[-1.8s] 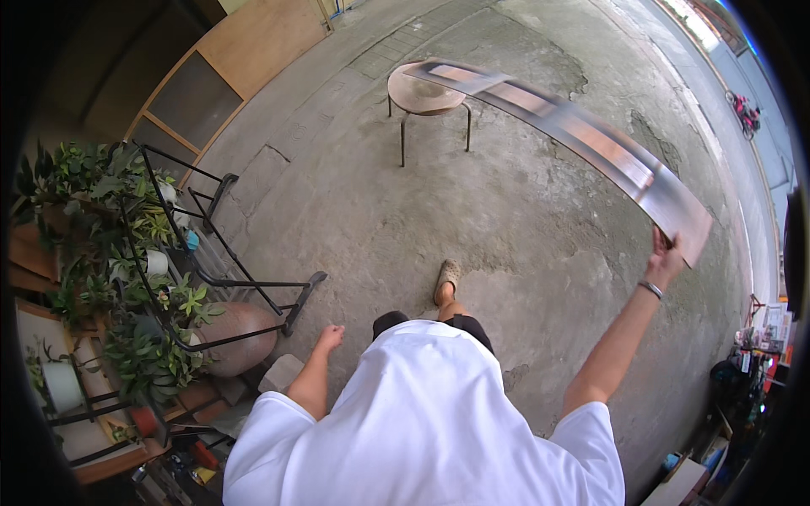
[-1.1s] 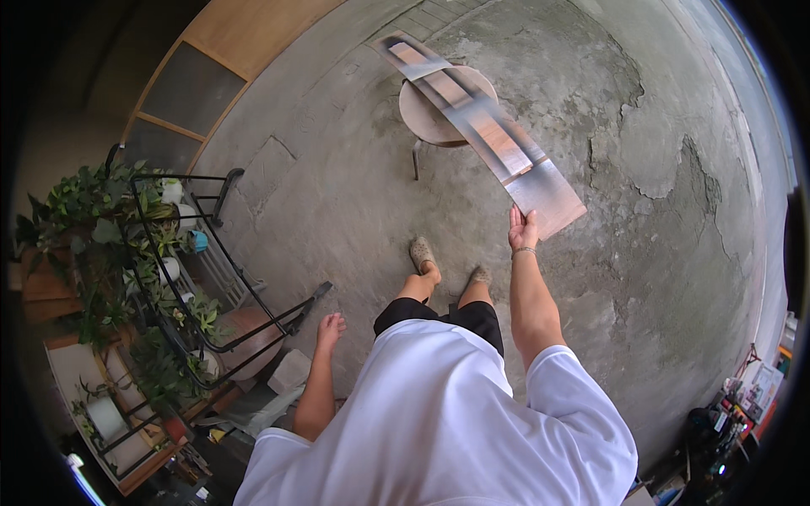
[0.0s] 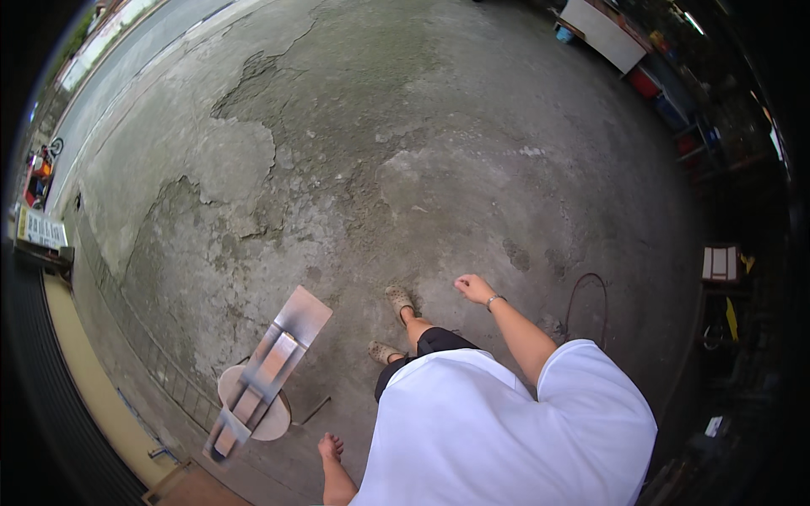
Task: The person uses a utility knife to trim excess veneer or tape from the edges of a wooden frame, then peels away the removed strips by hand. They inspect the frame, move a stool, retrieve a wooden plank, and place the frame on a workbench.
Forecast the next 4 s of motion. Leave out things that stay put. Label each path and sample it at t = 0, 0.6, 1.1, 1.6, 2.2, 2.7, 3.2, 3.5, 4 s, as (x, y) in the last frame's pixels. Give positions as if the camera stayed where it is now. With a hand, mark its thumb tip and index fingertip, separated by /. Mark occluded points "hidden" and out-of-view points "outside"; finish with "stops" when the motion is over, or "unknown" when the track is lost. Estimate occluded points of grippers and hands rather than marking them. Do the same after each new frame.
left hand: (325, 427)/(332, 430) (421, 243)/(414, 249) (519, 190)/(507, 192) (606, 180)/(600, 181) (637, 193)/(631, 193) (670, 203)/(666, 201) (688, 226)/(684, 225) (689, 228)/(687, 228) (707, 214)/(704, 216)
right hand: (457, 283)/(458, 284) (540, 320)/(535, 324) (598, 319)/(594, 323) (590, 284)/(586, 286) (685, 264)/(681, 268) (669, 264)/(665, 265) (693, 285)/(690, 286) (717, 281)/(715, 282) (722, 265)/(721, 267)

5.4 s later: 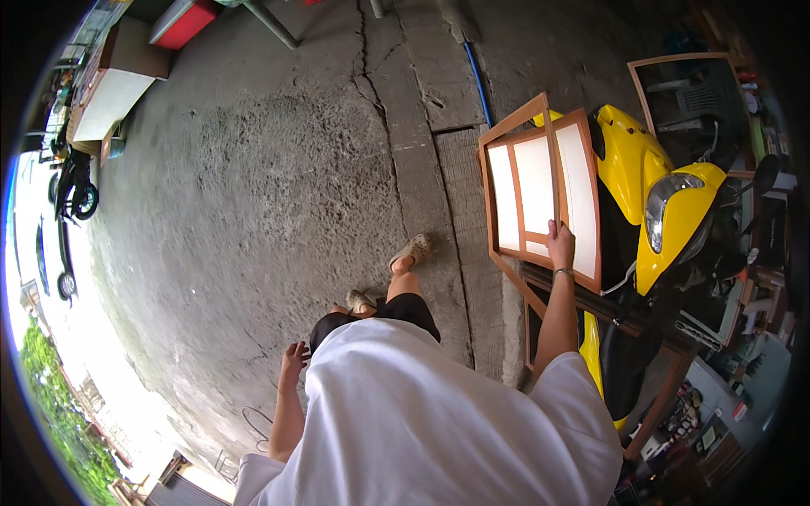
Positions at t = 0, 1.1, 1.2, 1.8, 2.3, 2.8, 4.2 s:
light brown open wooden frame: (526, 209) (192, 254) (200, 234) (134, 296) (133, 387) (182, 453) outside
left hand: (300, 341)/(305, 342) (120, 315)/(106, 312) (101, 317)/(90, 315) (102, 338)/(112, 344) (135, 436)/(146, 442) (178, 477)/(189, 486) outside
right hand: (550, 219)/(553, 231) (208, 351)/(228, 316) (186, 346)/(204, 314) (109, 278)/(120, 271) (100, 341)/(101, 331) (143, 450)/(141, 443) (223, 495)/(224, 495)

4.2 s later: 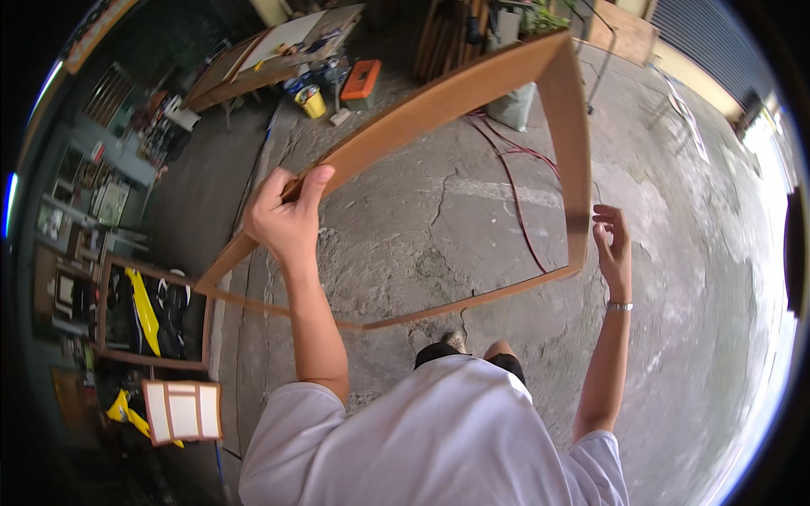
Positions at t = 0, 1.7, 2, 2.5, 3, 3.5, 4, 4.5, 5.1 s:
light brown open wooden frame: (411, 209) (281, 47) (283, 45) (288, 29) (298, 43) (300, 41) (297, 34) (297, 34) (315, 62)
blue cloth pad with brown stain: hidden (294, 51) (294, 51) (294, 51) (294, 51) (292, 53) (294, 27) (340, 7) (352, 11)
left hand: (333, 164)/(295, 194) (178, 99)/(174, 110) (222, 101)/(237, 102) (257, 96)/(267, 97) (274, 84)/(282, 85) (287, 79)/(296, 80) (304, 52)/(290, 56) (306, 44)/(297, 46) (317, 81)/(319, 85)
right hand: (589, 224)/(592, 212) outside outside outside (327, 15)/(330, 14) (295, 57)/(298, 55) (300, 30)/(302, 30) (348, 10)/(348, 5) (363, 15)/(355, 16)

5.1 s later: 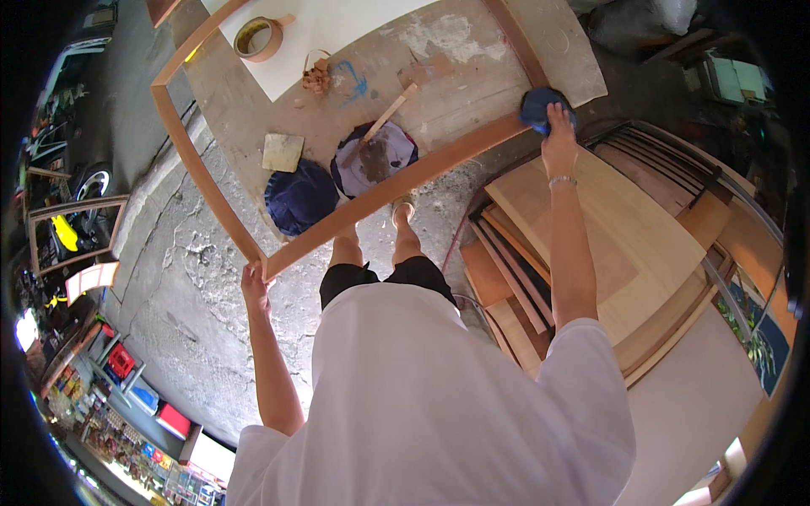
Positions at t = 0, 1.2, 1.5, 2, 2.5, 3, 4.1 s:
light brown open wooden frame: (342, 95) (345, 98) (340, 96) (305, 117) (271, 158) (271, 165) (302, 139)
blue cloth pad with brown stain: (547, 110) (399, 195) (543, 101) (317, 247) (305, 250) (279, 279) (313, 250)
left hand: (257, 261)/(259, 264) (264, 256)/(266, 257) (268, 256)/(270, 255) (266, 251)/(276, 253) (266, 244)/(281, 249) (266, 241)/(281, 248) (274, 248)/(284, 253)
right hand: (548, 134)/(542, 107) (419, 205)/(395, 185) (559, 124)/(554, 94) (340, 251)/(315, 233) (330, 255)/(314, 233) (300, 284)/(280, 270) (340, 254)/(314, 233)

